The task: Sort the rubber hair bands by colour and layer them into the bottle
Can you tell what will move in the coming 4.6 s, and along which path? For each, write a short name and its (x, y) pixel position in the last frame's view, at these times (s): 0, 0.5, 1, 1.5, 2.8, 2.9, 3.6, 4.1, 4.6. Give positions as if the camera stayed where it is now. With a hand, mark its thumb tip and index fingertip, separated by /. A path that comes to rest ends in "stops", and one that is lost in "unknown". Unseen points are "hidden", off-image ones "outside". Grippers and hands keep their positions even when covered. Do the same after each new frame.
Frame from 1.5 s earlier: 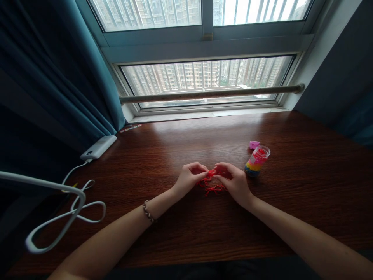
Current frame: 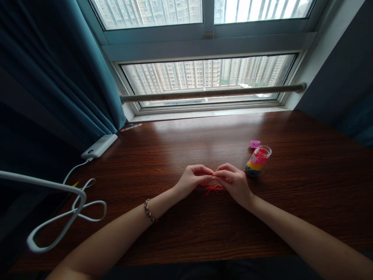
bunch of red rubber bands: (213, 176) (213, 175) (263, 149) (263, 151) hidden hidden hidden hidden hidden
bunch of red rubber bands: hidden hidden (203, 178) (204, 178) (205, 171) (205, 171) (208, 158) (267, 146) (267, 150)
left hand: (213, 178)/(213, 175) (213, 178)/(212, 174) (201, 188)/(207, 171) (205, 182)/(204, 180) (206, 173)/(204, 172) (206, 173)/(205, 171) (209, 161)/(211, 159) (270, 146)/(269, 146) (268, 149)/(272, 152)
right hand: (216, 178)/(213, 177) (218, 176)/(214, 177) (269, 153)/(266, 148) (267, 149)/(265, 149) (260, 160)/(259, 152) (259, 161)/(258, 152) (274, 158)/(288, 142) (256, 164)/(266, 144) (258, 163)/(266, 145)

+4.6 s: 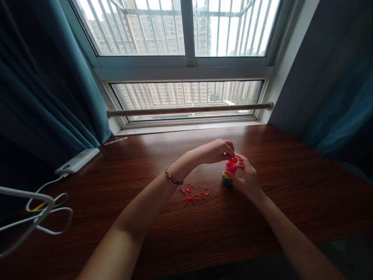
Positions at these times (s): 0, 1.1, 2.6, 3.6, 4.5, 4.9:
bunch of red rubber bands: (198, 196) (198, 196) (198, 196) hidden (191, 200) (195, 200)
left hand: (233, 159)/(237, 161) (235, 175)/(234, 166) (182, 194)/(190, 186) (184, 191)/(180, 193) (179, 185)/(179, 187) (179, 185)/(181, 185)
right hand: (228, 172)/(235, 155) (228, 172)/(233, 157) (208, 199)/(206, 190) (181, 209)/(176, 207) (190, 201)/(191, 200) (196, 202)/(194, 205)

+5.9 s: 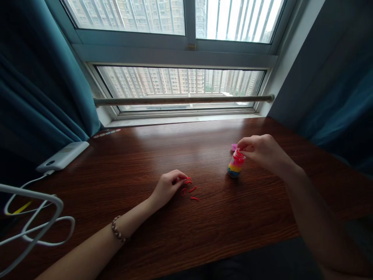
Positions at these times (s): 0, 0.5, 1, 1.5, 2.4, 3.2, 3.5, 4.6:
bunch of red rubber bands: (188, 180) (188, 181) (198, 167) (241, 150) hidden hidden hidden hidden
left hand: (186, 180)/(187, 180) (186, 180)/(188, 181) (197, 168)/(198, 168) (244, 149)/(242, 151) (241, 163)/(245, 154) (185, 197)/(192, 182) (186, 196)/(189, 188) (185, 185)/(187, 186)
right hand: (242, 151)/(238, 149) (246, 149)/(241, 147) (236, 166)/(242, 146) (233, 168)/(238, 151) (233, 167)/(238, 151) (236, 171)/(254, 151) (197, 207)/(193, 193) (194, 193)/(195, 195)

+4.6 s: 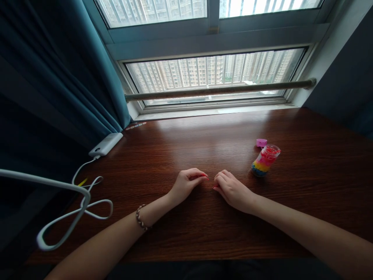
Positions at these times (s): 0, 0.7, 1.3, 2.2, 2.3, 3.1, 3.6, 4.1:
bunch of red rubber bands: (206, 177) (206, 176) (212, 190) (213, 184) (213, 183) (206, 177) (212, 184) (211, 186)
left hand: (207, 178)/(208, 179) (206, 176)/(207, 175) (217, 190)/(220, 192) (212, 184)/(215, 183) (213, 184)/(215, 184) (205, 176)/(204, 175) (212, 185)/(212, 185) (213, 187)/(214, 187)
right hand: (216, 187)/(217, 189) (216, 187)/(215, 189) (217, 190)/(213, 192) (216, 184)/(213, 180) (216, 184)/(213, 182) (217, 195)/(219, 193) (215, 185)/(215, 185) (218, 189)/(212, 191)

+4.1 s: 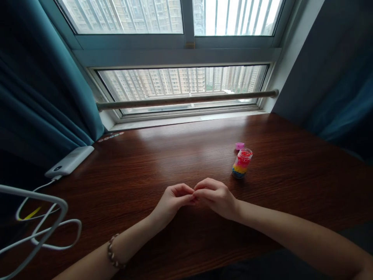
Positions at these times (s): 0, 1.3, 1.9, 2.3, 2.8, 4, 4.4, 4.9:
clear plastic bottle of coloured bands: (242, 163) (242, 163) (242, 163) (241, 165) (215, 167) (202, 155) (203, 157) (202, 158)
pink bottle lid: (240, 146) (240, 146) (240, 146) (240, 146) (240, 146) (224, 150) (221, 152) (221, 153)
bunch of red rubber bands: (194, 195) (246, 154) hidden hidden hidden hidden hidden hidden
left hand: (195, 196)/(196, 196) (196, 198)/(195, 199) (196, 199)/(195, 200) (194, 194)/(194, 195) (220, 175)/(217, 162) (204, 162)/(199, 154) stops
right hand: (199, 198)/(194, 200) (253, 155)/(246, 151) (242, 162)/(233, 150) (250, 160)/(241, 147) (223, 163)/(213, 153) (222, 156)/(221, 144) (223, 157)/(220, 146) (223, 158)/(219, 150)

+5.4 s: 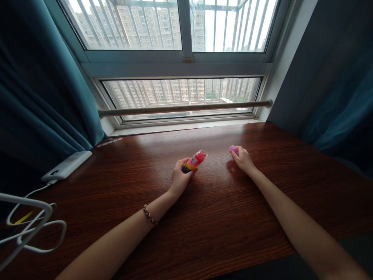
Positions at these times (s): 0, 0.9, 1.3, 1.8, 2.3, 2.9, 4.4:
clear plastic bottle of coloured bands: (194, 162) (195, 162) (204, 170) (204, 170) (207, 174) (202, 172) (201, 172)
pink bottle lid: (234, 150) (231, 154) (215, 167) (215, 166) (214, 178) (210, 172) (209, 174)
left hand: (196, 169)/(191, 160) (197, 169)/(193, 160) (206, 179)/(209, 172) (207, 180)/(208, 172) (206, 181)/(209, 176) (200, 176)/(206, 174) (198, 173)/(205, 174)
right hand: (230, 150)/(232, 149) (226, 156)/(228, 151) (209, 173)/(210, 165) (210, 170)/(212, 165) (207, 182)/(206, 178) (209, 181)/(203, 172) (207, 183)/(202, 175)

